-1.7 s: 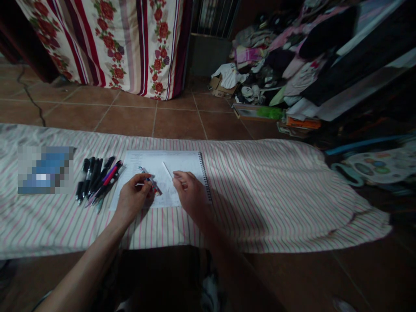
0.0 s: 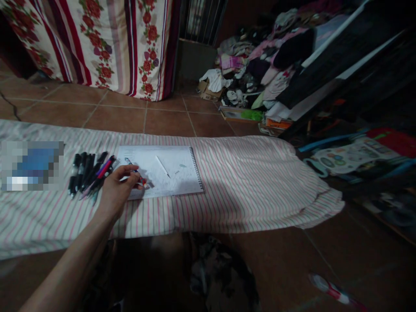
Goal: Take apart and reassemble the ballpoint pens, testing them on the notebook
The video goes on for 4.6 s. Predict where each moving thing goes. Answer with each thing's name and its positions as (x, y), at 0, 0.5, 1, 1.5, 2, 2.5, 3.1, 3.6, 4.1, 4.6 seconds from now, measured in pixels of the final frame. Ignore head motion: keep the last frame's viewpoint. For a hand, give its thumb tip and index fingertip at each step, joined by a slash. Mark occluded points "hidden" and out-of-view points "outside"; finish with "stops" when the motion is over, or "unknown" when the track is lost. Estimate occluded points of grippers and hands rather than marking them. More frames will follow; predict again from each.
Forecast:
blue pen barrel with red grip: (136, 172) (138, 171) (138, 171) (140, 171) (146, 170) (150, 172) (151, 169) stops
white ink refill: (163, 166) (163, 166) (160, 164) (172, 153) (179, 148) (183, 147) (176, 158) (172, 165) (174, 164) (175, 163)
left hand: (145, 172)/(140, 168) (146, 173)/(144, 171) (145, 173)/(142, 171) (146, 173)/(144, 170) (151, 173)/(149, 170) (148, 172)/(151, 167) (147, 169)/(147, 163) (147, 169)/(147, 164) (149, 169)/(148, 165) (153, 169)/(151, 163)

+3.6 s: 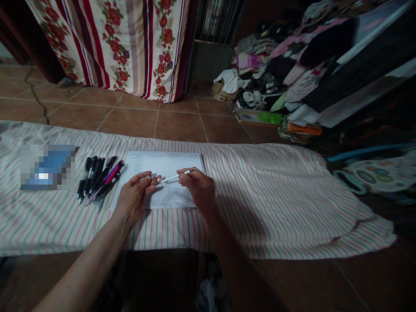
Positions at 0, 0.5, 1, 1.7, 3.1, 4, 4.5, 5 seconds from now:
blue pen barrel with red grip: (155, 178) (156, 178) (157, 177) (157, 177) (162, 179) (164, 181) stops
white ink refill: (177, 177) (180, 175) (180, 175) (181, 175) (185, 174) (181, 170) stops
left hand: (151, 179)/(151, 174) (153, 179)/(153, 174) (157, 179)/(156, 172) (157, 178)/(156, 172) (160, 181)/(160, 176) (164, 184)/(166, 180) stops
right hand: (181, 174)/(180, 184) (184, 173)/(181, 182) (185, 174)/(182, 182) (186, 174)/(183, 182) (190, 171)/(186, 179) (181, 172)/(179, 170) stops

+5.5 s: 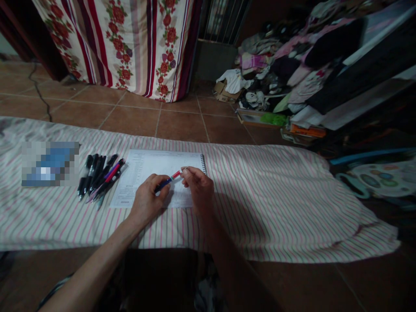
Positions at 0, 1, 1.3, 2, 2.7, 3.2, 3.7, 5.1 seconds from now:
blue pen barrel with red grip: (167, 181) (163, 182) (158, 183) (156, 183) (159, 183) (161, 185) (162, 185) (165, 187)
white ink refill: (181, 172) (173, 176) (168, 176) (165, 177) (168, 177) (170, 178) (172, 179) hidden
small pen spring: hidden hidden (185, 182) (185, 181) (186, 174) (186, 174) (184, 172) (175, 180)
right hand: (185, 170)/(181, 170) (178, 176)/(176, 169) (197, 170)/(196, 167) (186, 183)/(181, 182) (186, 175)/(185, 174) (186, 174)/(184, 172) (186, 173)/(182, 171) (182, 173)/(179, 175)

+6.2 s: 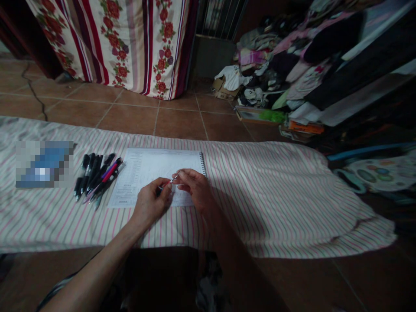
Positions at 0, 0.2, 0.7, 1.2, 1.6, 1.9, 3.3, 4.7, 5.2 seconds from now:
right hand: (180, 172)/(177, 174) (179, 172)/(176, 175) (178, 172)/(176, 175) (176, 174)/(174, 176) (175, 175)/(172, 177) (176, 177)/(172, 177) (174, 178)/(171, 174) (202, 169)/(198, 167) (191, 175)/(188, 171)

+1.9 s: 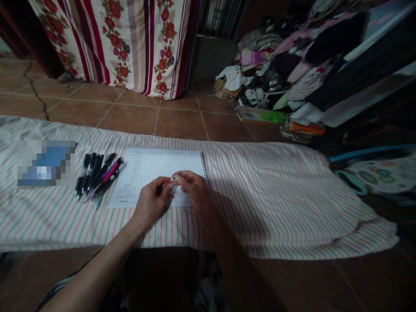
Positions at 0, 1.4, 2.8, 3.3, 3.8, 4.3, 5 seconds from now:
translucent pen tip cone: hidden hidden (191, 173) (191, 174) (189, 171) (184, 172) (180, 177)
right hand: (176, 177)/(173, 177) (175, 178)/(171, 174) (203, 170)/(199, 167) (192, 176)/(188, 172) (191, 171)/(187, 168) (186, 174)/(183, 170) (183, 176)/(178, 175)

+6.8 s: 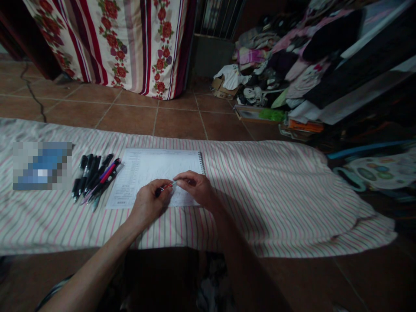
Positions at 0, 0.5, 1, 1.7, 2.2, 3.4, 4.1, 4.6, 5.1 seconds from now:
right hand: (178, 182)/(174, 182) (176, 183)/(173, 183) (176, 184)/(173, 183) (176, 185)/(174, 186) (175, 182)/(180, 190) (176, 183)/(174, 185) (175, 184)/(171, 182) (177, 179)/(174, 184) (175, 183)/(174, 188)

